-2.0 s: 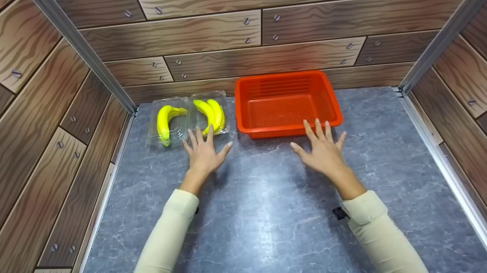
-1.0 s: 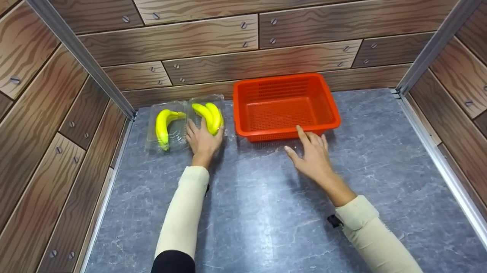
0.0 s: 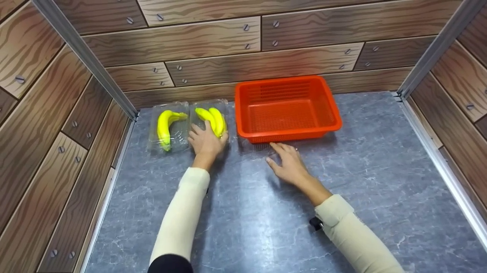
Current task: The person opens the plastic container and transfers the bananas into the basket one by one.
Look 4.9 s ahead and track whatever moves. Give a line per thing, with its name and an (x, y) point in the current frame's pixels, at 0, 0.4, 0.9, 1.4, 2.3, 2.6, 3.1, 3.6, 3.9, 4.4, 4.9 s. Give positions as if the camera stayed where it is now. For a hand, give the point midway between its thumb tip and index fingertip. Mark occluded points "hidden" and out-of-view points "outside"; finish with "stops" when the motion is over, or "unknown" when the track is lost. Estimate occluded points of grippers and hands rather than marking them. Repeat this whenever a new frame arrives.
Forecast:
clear plastic clamshell container: (209, 121) (212, 129) (215, 142) (216, 152) (217, 163) (222, 168) (237, 174) (257, 174) (271, 172) (280, 172) (280, 171)
pair of yellow bananas: (214, 121) (217, 131) (219, 143) (220, 152) (221, 167) (225, 172) (240, 178) (259, 178) (272, 178) (280, 178) (280, 177)
left hand: (225, 130) (227, 140) (226, 153) (223, 163) (222, 171) (225, 173) (238, 179) (258, 178) (271, 178) (276, 178) (266, 174)
right hand: (275, 154) (270, 158) (261, 158) (252, 152) (243, 155) (247, 161) (261, 168) (284, 169) (297, 169) (305, 170) (306, 170)

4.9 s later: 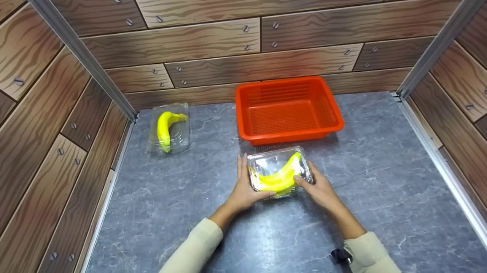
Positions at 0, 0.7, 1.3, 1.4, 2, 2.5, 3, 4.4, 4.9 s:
right hand: (307, 170) (307, 171) (306, 171) (307, 171) (304, 166) (276, 175) stops

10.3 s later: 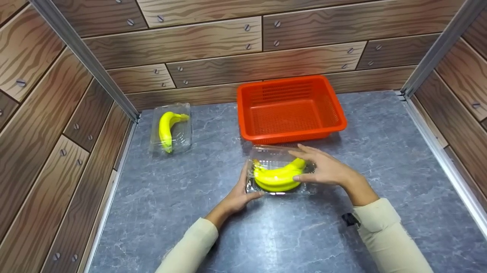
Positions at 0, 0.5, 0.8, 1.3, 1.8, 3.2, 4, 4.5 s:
left hand: (262, 177) (263, 177) (264, 179) (265, 187) stops
right hand: (297, 168) (308, 152) (314, 138) (319, 125) (319, 133) (317, 123) (291, 175) (287, 188)

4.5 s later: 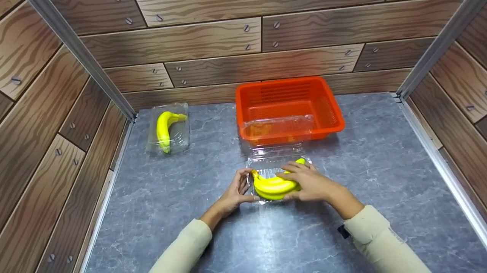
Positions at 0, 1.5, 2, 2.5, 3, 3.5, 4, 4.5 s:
pair of yellow bananas: (279, 186) (279, 184) (279, 181) (285, 170) (306, 158) (320, 150) (330, 152) (333, 135)
right hand: (285, 188) (284, 189) (284, 184) (293, 174) (314, 163) (329, 156) (339, 157) (343, 142)

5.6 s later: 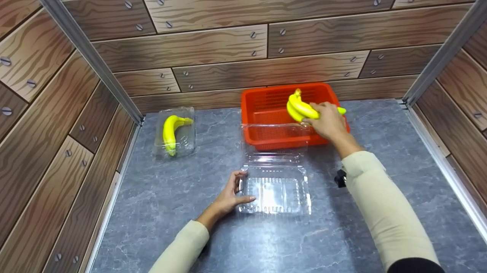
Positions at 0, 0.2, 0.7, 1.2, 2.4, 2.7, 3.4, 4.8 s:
clear plastic clamshell container: (275, 176) (275, 175) (275, 176) (274, 176) (274, 176) (275, 177) (271, 176) (222, 168)
pair of yellow bananas: (304, 111) (302, 114) (298, 125) (300, 125) (308, 120) stops
left hand: (257, 187) (257, 187) (257, 187) (257, 187) (258, 186) (257, 186) (254, 180) (210, 176)
right hand: (312, 116) (307, 120) (304, 128) (308, 132) (320, 127) (319, 148) (304, 176) (254, 161)

